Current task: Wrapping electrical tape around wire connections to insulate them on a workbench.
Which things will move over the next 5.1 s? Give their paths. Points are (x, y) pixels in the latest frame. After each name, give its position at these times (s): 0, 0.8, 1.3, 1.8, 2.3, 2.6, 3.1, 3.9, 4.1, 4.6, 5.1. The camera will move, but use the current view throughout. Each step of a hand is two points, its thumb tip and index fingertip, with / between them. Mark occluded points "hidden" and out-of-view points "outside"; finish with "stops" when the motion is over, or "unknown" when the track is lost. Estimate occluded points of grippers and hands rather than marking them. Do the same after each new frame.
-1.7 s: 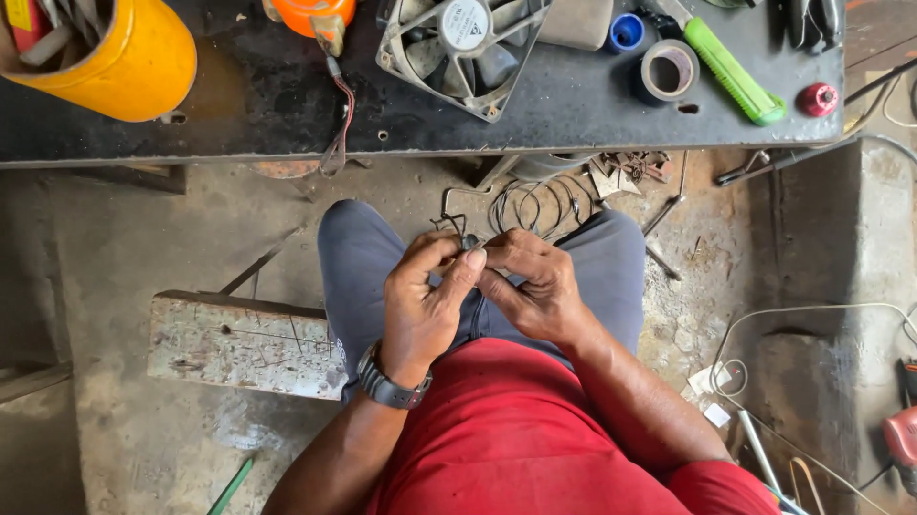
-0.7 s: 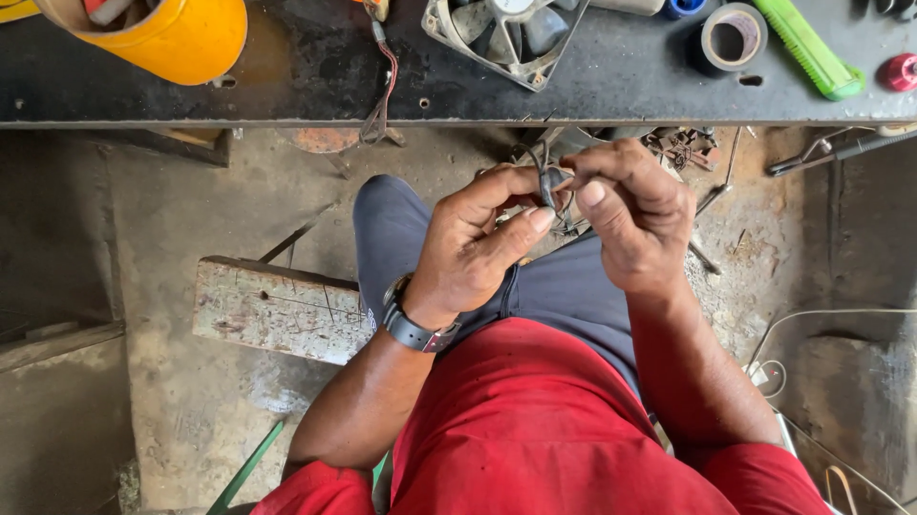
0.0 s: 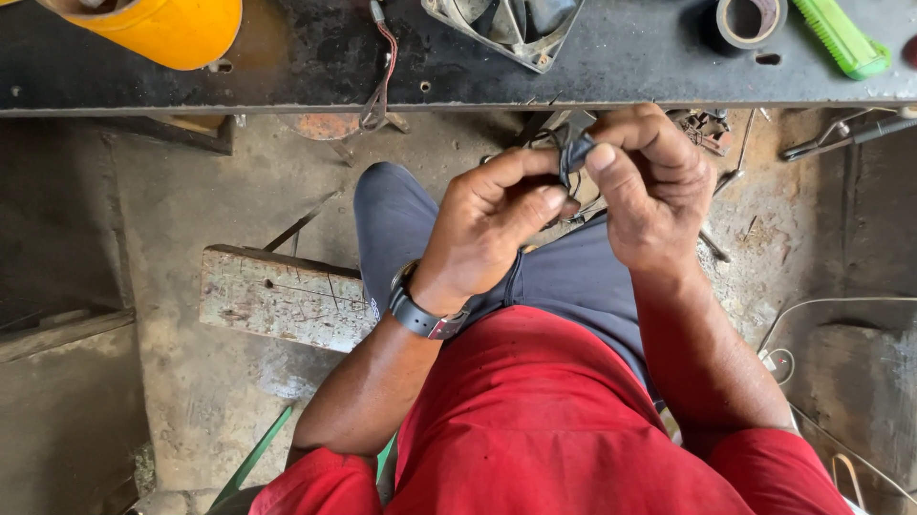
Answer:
thin black spliced wire: (572, 157) (544, 147) (547, 161) (545, 153) (541, 152) (546, 158) (546, 141) (552, 164) (553, 157) (557, 180) (557, 172)
left hand: (563, 196)/(578, 162) (538, 163)/(531, 82) (529, 169)/(534, 99) (545, 165)/(536, 106) (531, 153)/(523, 104) (533, 152)/(521, 102) (530, 142)/(519, 92) (539, 170)/(509, 157) (532, 172)/(515, 136) (541, 185)/(560, 154) (545, 187)/(549, 176)
right hand: (602, 143)/(592, 143) (580, 182)/(579, 183) (596, 194)/(590, 188) (585, 191)/(574, 189) (586, 180)/(570, 180) (573, 198)/(575, 168) (583, 160)/(577, 158) (607, 162)/(595, 173) (604, 162)/(587, 170) (603, 163)/(590, 177) (593, 159)/(579, 169)

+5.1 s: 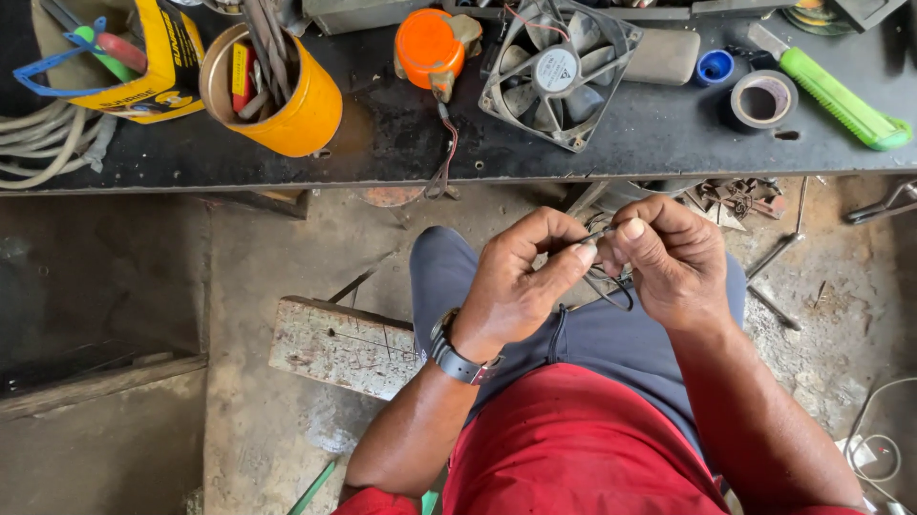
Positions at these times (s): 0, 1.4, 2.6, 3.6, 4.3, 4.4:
thin black spliced wire: (596, 236) (592, 246) (609, 244) (545, 241) (570, 250) (581, 244)
roll of black electrical tape: (761, 102) (761, 102) (761, 102) (761, 102) (747, 116) (730, 146)
left hand: (585, 249)/(588, 239) (582, 256)/(589, 236) (614, 286)/(628, 235) (565, 261)/(569, 232) (579, 257)/(576, 261) (582, 253)/(581, 259)
right hand: (628, 225)/(617, 233) (607, 245)/(604, 241) (634, 223)/(632, 213) (746, 140)/(766, 114) (749, 146)/(764, 137) (748, 172)/(754, 160)

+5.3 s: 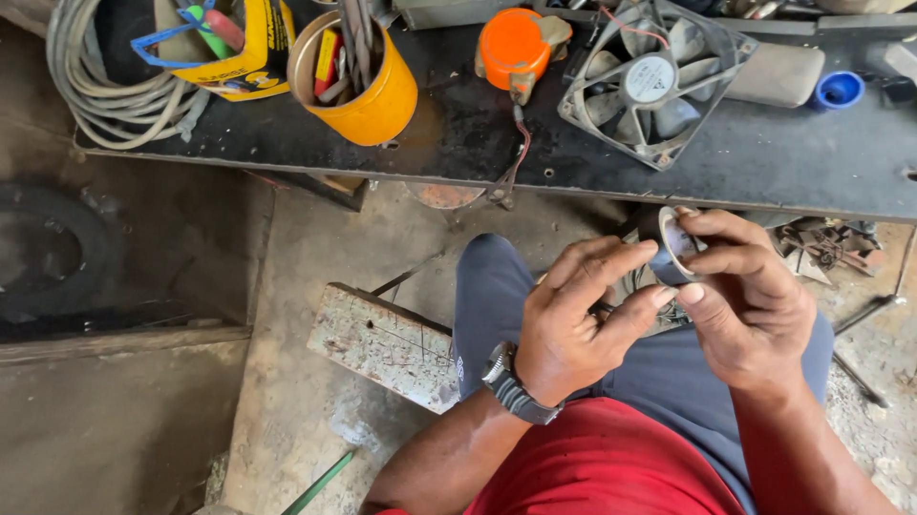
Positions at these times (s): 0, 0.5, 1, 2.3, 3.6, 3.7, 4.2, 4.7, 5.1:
thin black spliced wire: (605, 306) (578, 302) (555, 299) (587, 337) hidden hidden hidden (545, 331) (557, 305)
roll of black electrical tape: (671, 246) (649, 238) (607, 254) (599, 255) (608, 274) (602, 274) (598, 276) (614, 277) (611, 301)
left hand: (661, 292)/(648, 250) (638, 277)/(632, 264) (601, 283)/(585, 248) (586, 272)/(577, 247) (552, 284)/(563, 267) (562, 291)/(564, 270) (554, 290)/(560, 280) (545, 275)/(560, 271) (546, 298)/(545, 253)
right hand: (686, 288)/(691, 269) (646, 278)/(666, 253) (629, 290)/(640, 265) (602, 289)/(621, 275) (623, 307)/(630, 291) (616, 306)/(623, 290) (610, 309)/(616, 292) (647, 306)/(642, 290) (662, 323)/(636, 310)

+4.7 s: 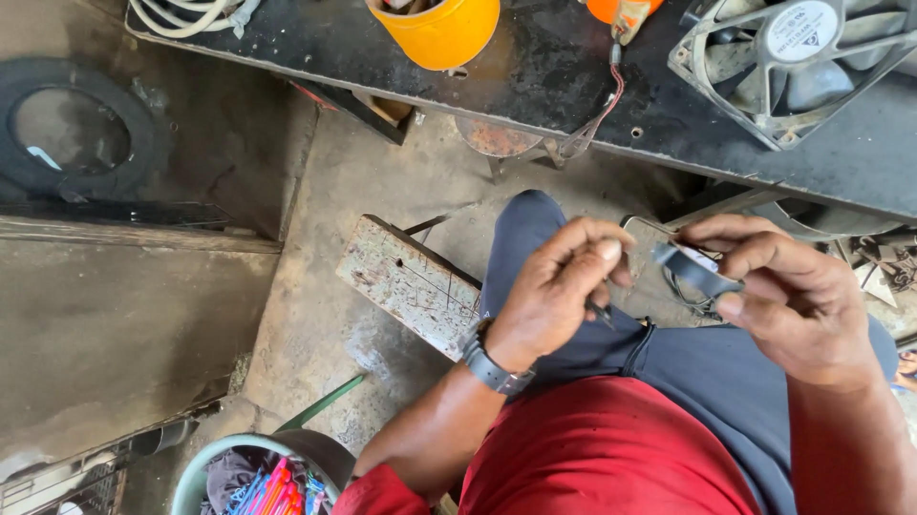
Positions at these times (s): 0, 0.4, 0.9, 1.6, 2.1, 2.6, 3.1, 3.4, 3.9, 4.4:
thin black spliced wire: (599, 312) (620, 287) (617, 274) (606, 276) (572, 259) (585, 257) (596, 269) (604, 273) (615, 269) (596, 270)
roll of black electrical tape: (698, 270) (691, 299) (664, 305) (665, 292) (665, 329) (697, 245) (639, 232) (630, 243) (688, 232) (659, 243)
left hand: (613, 252)/(629, 250) (607, 277)/(619, 228) (602, 284)/(614, 233) (600, 293)/(614, 233) (576, 269)/(580, 232) (584, 266)/(584, 241) (589, 274)/(591, 230) (592, 276)/(590, 203) (585, 265)/(606, 272) (575, 283)/(584, 280)
right hand: (724, 307)/(723, 289) (744, 331)/(715, 311) (712, 338)/(690, 320) (709, 320)/(686, 307) (727, 343)/(687, 336) (743, 268)/(721, 243) (646, 264)/(653, 228) (631, 267)/(638, 247) (686, 263)/(693, 259) (666, 269)/(662, 251)

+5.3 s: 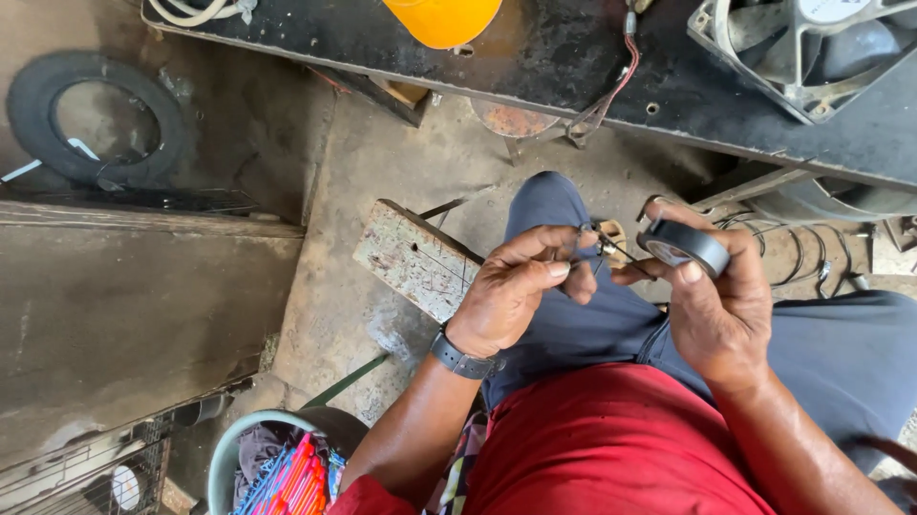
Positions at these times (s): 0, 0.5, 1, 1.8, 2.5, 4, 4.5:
thin black spliced wire: (599, 243) (581, 247) (594, 276) (609, 260) (607, 257) (583, 269) (589, 276)
roll of black electrical tape: (683, 249) (639, 302) (612, 290) (627, 285) (629, 287) (621, 297) (628, 282)
left hand: (564, 268)/(592, 239) (562, 248)/(575, 248) (587, 263)/(601, 255) (588, 277)/(593, 260) (590, 265)/(601, 252) (572, 276)/(585, 259) (579, 273)/(582, 268)
right hand: (687, 272)/(689, 253) (643, 323)/(636, 310) (607, 302)/(604, 292) (608, 308)/(601, 283) (614, 314)/(605, 289) (640, 344)/(626, 319) (642, 324)/(625, 287)

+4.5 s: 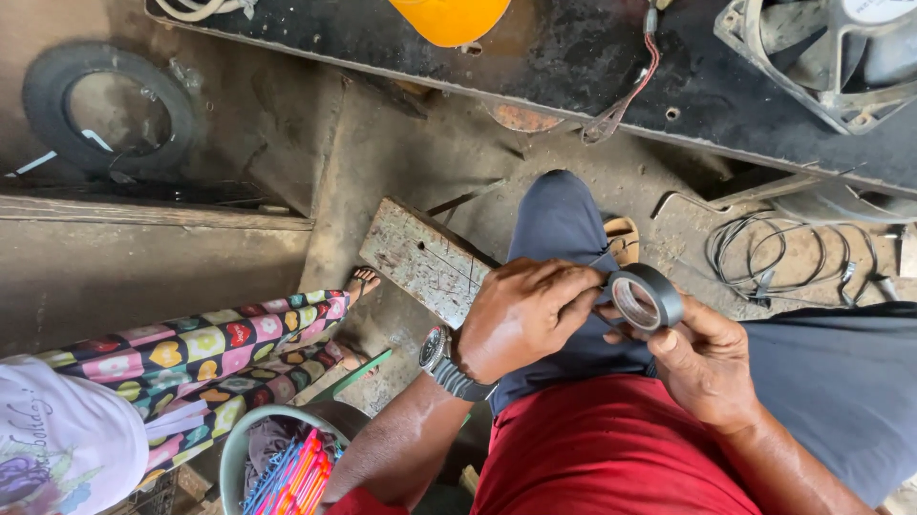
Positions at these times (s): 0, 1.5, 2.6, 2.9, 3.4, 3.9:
thin black spliced wire: (602, 290) (612, 278) (581, 298) (577, 295) (583, 292) (591, 289)
roll of black electrical tape: (643, 298) (609, 289) (585, 313) (586, 312) (595, 317) (578, 310)
left hand: (592, 287)/(595, 282) (592, 277)/(591, 269) (567, 313)/(577, 267) (570, 312)/(573, 265) (583, 319)/(596, 293) (577, 295)/(578, 277)
right hand: (658, 343)/(640, 302) (625, 307)/(614, 254) (600, 310)/(591, 288) (601, 314)/(588, 282) (600, 306)/(590, 288) (597, 306)/(590, 302)

